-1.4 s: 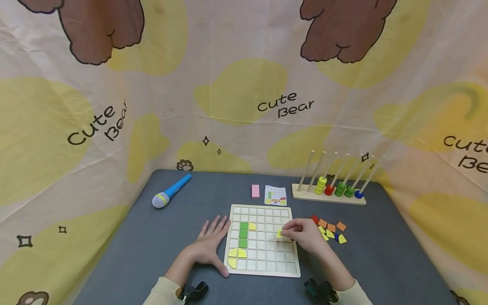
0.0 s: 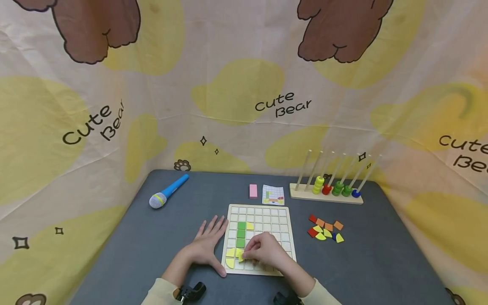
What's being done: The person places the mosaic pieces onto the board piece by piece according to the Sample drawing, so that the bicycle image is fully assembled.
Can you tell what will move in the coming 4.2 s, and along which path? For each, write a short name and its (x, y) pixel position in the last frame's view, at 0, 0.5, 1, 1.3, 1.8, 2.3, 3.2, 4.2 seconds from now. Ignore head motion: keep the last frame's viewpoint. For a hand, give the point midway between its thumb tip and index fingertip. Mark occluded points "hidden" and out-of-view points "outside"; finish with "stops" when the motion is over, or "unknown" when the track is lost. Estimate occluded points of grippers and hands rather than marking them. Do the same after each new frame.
right hand: (240, 257) (237, 262) (237, 263) (236, 262) (237, 261) (252, 240) (298, 214) (318, 223)

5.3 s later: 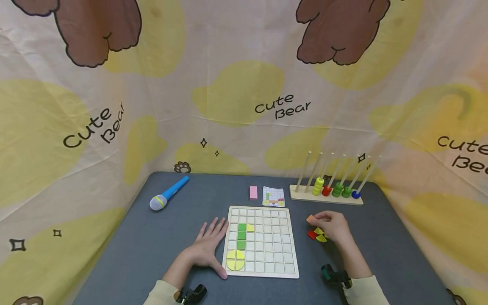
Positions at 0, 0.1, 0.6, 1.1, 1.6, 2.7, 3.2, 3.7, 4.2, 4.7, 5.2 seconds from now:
orange square mosaic piece: (311, 219) (309, 220) (294, 222) (282, 225) (270, 232) (250, 253) stops
right hand: (310, 221) (307, 221) (292, 222) (279, 225) (268, 232) (246, 252) (246, 255) (251, 246) (263, 235) (278, 226) (294, 222)

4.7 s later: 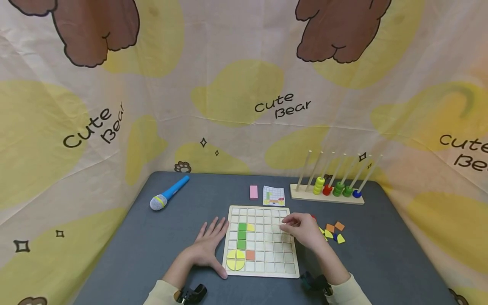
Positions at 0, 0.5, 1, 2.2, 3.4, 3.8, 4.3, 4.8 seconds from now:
orange square mosaic piece: (330, 228) hidden hidden (330, 227) (319, 219) (308, 220) (298, 222) (288, 226)
right hand: (279, 225) (294, 221) (311, 220) (330, 229) (318, 220) (308, 220) (297, 221) (287, 225)

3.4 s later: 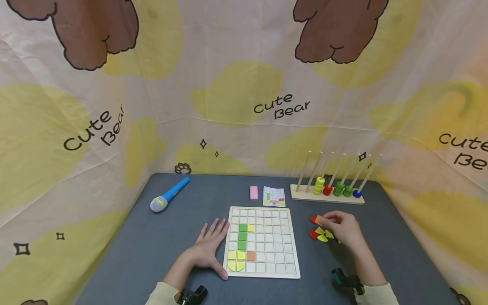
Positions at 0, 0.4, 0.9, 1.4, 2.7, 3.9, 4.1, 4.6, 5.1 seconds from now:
orange square mosaic piece: (319, 219) (308, 220) (298, 223) (288, 226) (270, 243) (260, 256) stops
right hand: (319, 221) (308, 220) (297, 221) (287, 226) (267, 242) (257, 257) (257, 257) (266, 240) (281, 228)

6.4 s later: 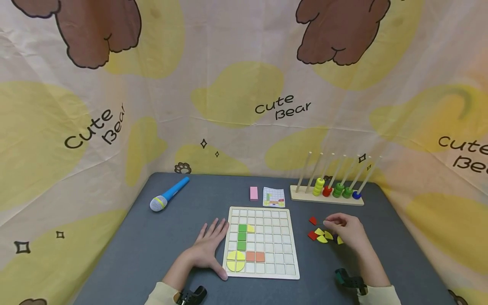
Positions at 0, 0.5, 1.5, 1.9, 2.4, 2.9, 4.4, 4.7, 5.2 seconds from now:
orange square mosaic piece: (339, 227) (339, 227) (340, 228) (338, 224) (326, 221) (313, 226) (270, 253) (270, 256) (270, 258)
right hand: (323, 222) (341, 220) (339, 229) (335, 225) (323, 222) (310, 226) (266, 255) (266, 257) (268, 251)

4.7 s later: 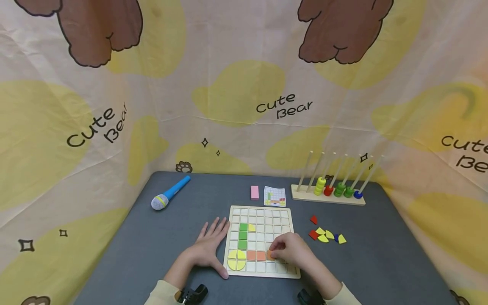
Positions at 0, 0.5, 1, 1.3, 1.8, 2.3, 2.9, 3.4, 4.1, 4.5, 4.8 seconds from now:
red mosaic piece: (314, 219) (314, 219) (314, 219) (314, 219) (314, 219) (314, 218) (313, 214) (305, 213) (292, 219) (286, 236) (282, 244)
right hand: (267, 256) (268, 250) (286, 230) (297, 223) (308, 218) (312, 219) (309, 214) (302, 216) (290, 223) (282, 235) (279, 241)

